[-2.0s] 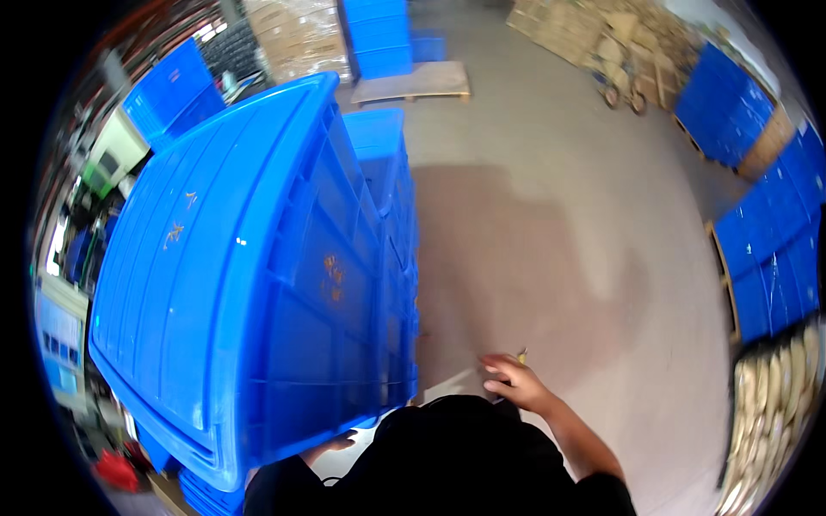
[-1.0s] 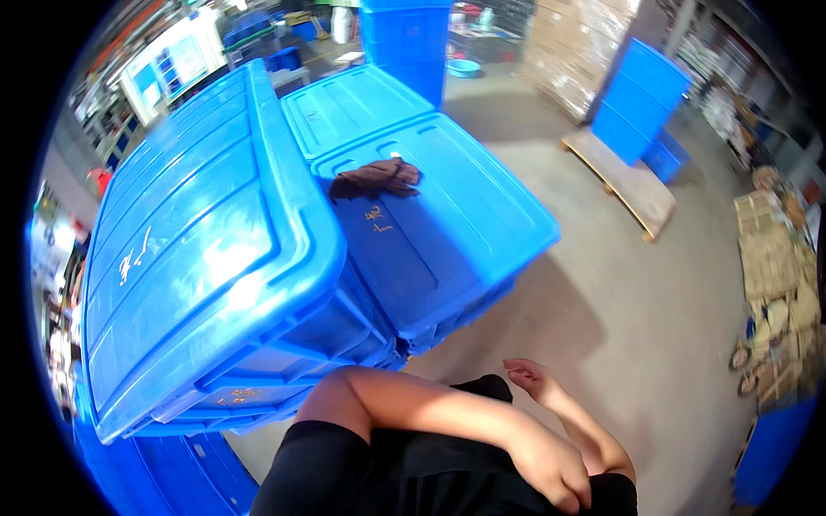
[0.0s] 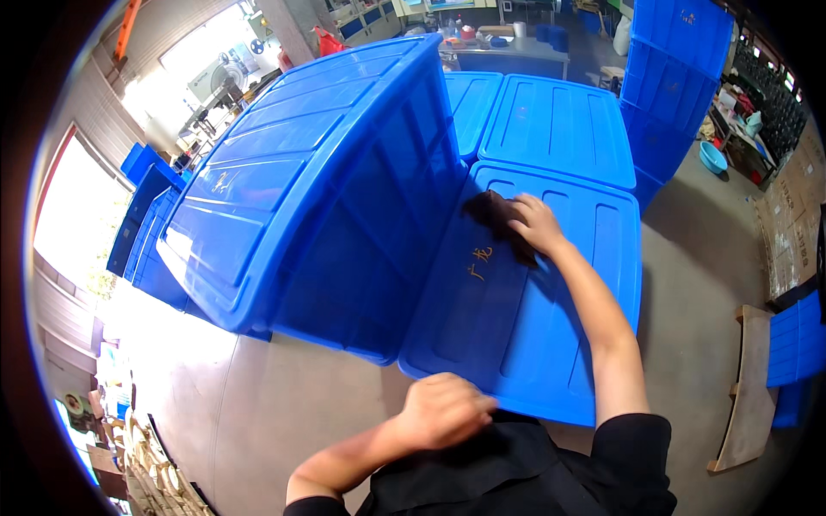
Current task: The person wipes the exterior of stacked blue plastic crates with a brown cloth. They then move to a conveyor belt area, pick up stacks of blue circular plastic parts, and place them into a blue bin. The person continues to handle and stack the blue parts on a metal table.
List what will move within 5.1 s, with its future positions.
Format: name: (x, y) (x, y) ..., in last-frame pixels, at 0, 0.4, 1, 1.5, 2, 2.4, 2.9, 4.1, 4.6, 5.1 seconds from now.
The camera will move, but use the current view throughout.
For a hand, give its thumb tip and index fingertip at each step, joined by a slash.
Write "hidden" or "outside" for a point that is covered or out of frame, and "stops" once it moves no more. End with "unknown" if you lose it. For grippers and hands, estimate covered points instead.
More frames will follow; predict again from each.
brown cloth: (499, 222) (493, 307) (515, 199) (477, 323) (522, 198) (491, 300) (505, 260) (457, 347) (484, 224) (510, 184)
left hand: (486, 420)/(492, 409) (431, 371)/(431, 355) (430, 376)/(426, 358) (432, 372)/(425, 351) (433, 378)/(424, 354) (433, 374)/(425, 350) (431, 365)/(421, 339) (426, 394)/(408, 372) (436, 365)/(426, 344) (427, 364)/(420, 344)
right hand: (514, 222)/(512, 203) (476, 335)/(470, 309) (495, 186)/(498, 167) (433, 327)/(435, 301) (503, 191)/(503, 179) (471, 302)/(463, 286) (487, 259)/(480, 247) (425, 368)/(415, 362) (477, 220)/(468, 209) (504, 181)/(500, 171)

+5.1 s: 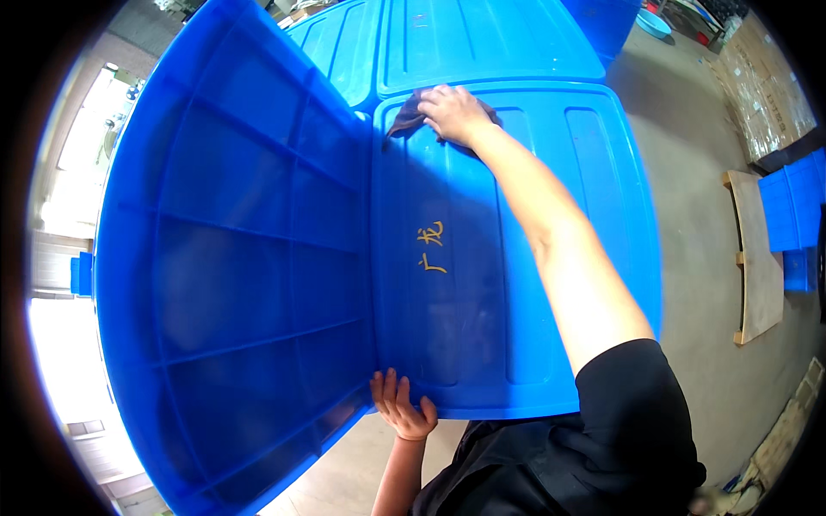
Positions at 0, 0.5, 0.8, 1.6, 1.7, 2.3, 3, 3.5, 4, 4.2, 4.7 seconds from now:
brown cloth: (436, 119) (571, 112) (594, 129) (616, 285) (610, 228) (594, 208) (613, 352) (604, 220) (610, 362) (620, 357) (639, 333)
left hand: (420, 396)/(401, 378) (417, 393)/(400, 376) (418, 391)/(401, 374) (417, 388)/(407, 371) (417, 389)/(407, 372) (418, 389)/(414, 370) (420, 384)/(420, 369) (417, 387)/(419, 372) (425, 379)/(424, 368) stops
right hand: (427, 118)/(417, 107) (578, 99)/(566, 94) (605, 122)/(603, 117) (622, 265)/(621, 239) (613, 201)/(610, 180) (594, 181)/(580, 171) (615, 337)/(608, 326) (600, 188)/(586, 174) (620, 359)/(607, 350) (620, 359)/(618, 351) (642, 322)/(637, 316)

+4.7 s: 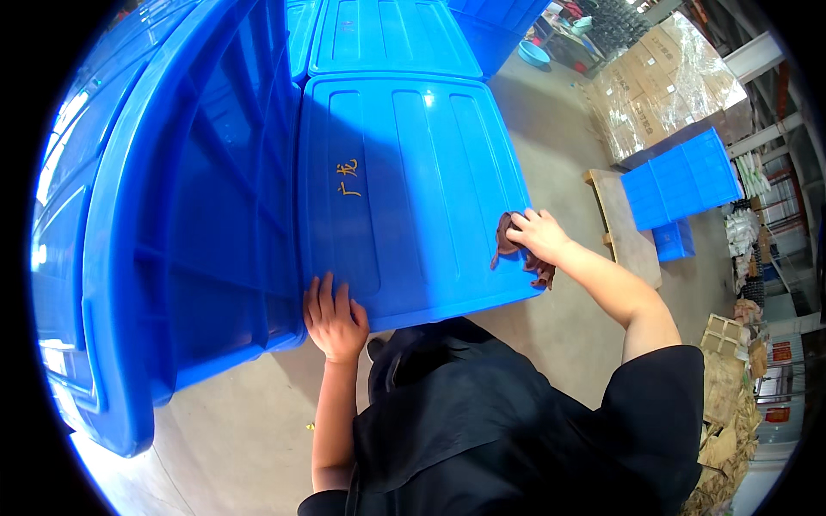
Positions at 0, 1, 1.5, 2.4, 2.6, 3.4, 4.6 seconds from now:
brown cloth: (523, 249) (465, 106) (486, 134) (483, 218) (455, 179) (430, 119) (467, 238)
right hand: (523, 239)/(518, 236) (471, 105)/(463, 101) (461, 145)/(453, 141) (461, 213)/(448, 203) (437, 159)/(430, 152) (402, 108)/(392, 101) (460, 259)/(457, 257)

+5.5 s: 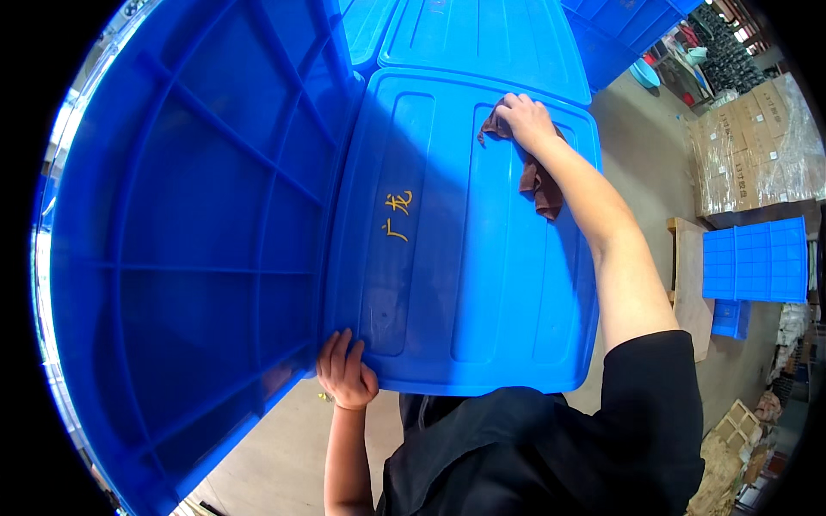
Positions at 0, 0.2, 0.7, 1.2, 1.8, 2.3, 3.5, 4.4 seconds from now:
brown cloth: (532, 163) (515, 178) (508, 352) (444, 260) (462, 315) (447, 228) (424, 303) (498, 363)
right hand: (509, 118)/(504, 114) (500, 164)/(487, 151) (478, 363)/(460, 355) (430, 263)/(419, 234) (407, 344)/(409, 330) (432, 214)/(429, 202) (368, 323)/(352, 304) (433, 374)/(417, 364)

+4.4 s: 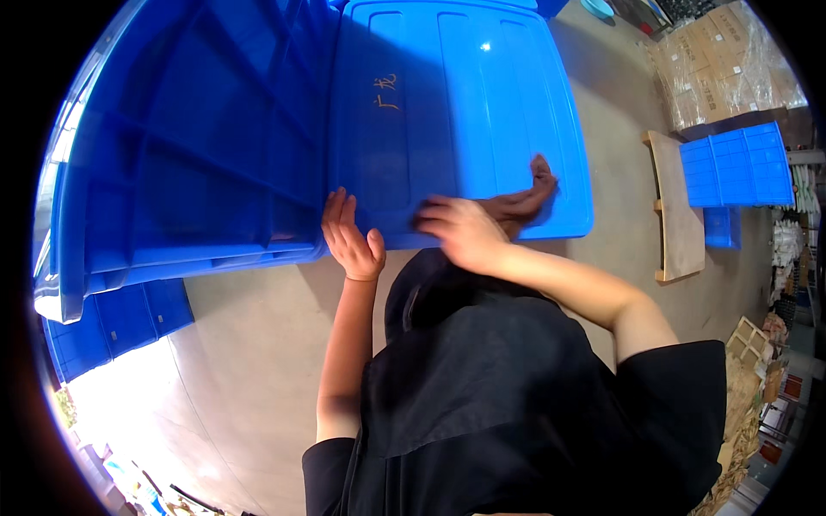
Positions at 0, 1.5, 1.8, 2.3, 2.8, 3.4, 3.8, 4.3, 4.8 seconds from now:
brown cloth: (503, 209) (550, 43) (540, 28) (550, 82) (578, 240) (532, 234) (514, 167) (536, 162) (510, 81)
left hand: (373, 225)/(351, 196) (362, 229)/(335, 214) (361, 231)/(335, 215) (358, 225)/(333, 207) (360, 212)/(343, 194) (352, 203)/(335, 186) (352, 198)/(335, 180) (356, 210)/(341, 193) (364, 224)/(348, 205)
right hand: (443, 236)/(425, 227) (547, 42)/(539, 36) (538, 27)/(532, 23) (547, 76)/(544, 72) (576, 228)/(576, 224) (465, 220)/(464, 217) (579, 78)/(576, 65) (533, 185)/(535, 167) (479, 87)/(474, 54)

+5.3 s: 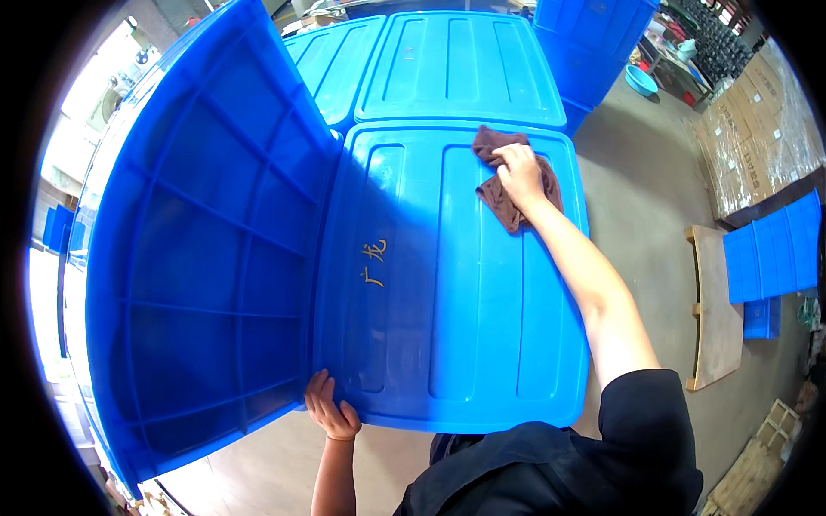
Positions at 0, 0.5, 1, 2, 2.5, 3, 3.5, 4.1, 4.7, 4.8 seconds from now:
brown cloth: (514, 181) (498, 175) (497, 189) (551, 370) (547, 383) (386, 390) (621, 411) (654, 417) (632, 104) (623, 94)
left hand: (342, 399)/(330, 379) (340, 394)/(329, 374) (344, 397)/(333, 377) (337, 386)/(330, 369) (339, 382)/(331, 366) (334, 382)/(319, 360) (327, 371)/(305, 353) (622, 315)/(651, 296) (629, 202)/(648, 175) (622, 179)/(638, 157)
right hand: (499, 167)/(493, 154) (478, 156)/(477, 154) (460, 165)/(457, 147) (568, 359)/(559, 338) (555, 397)/(540, 384) (379, 417)/(359, 405) (632, 409)/(636, 394) (657, 406)/(651, 404) (664, 117)/(652, 103) (656, 97)/(642, 86)

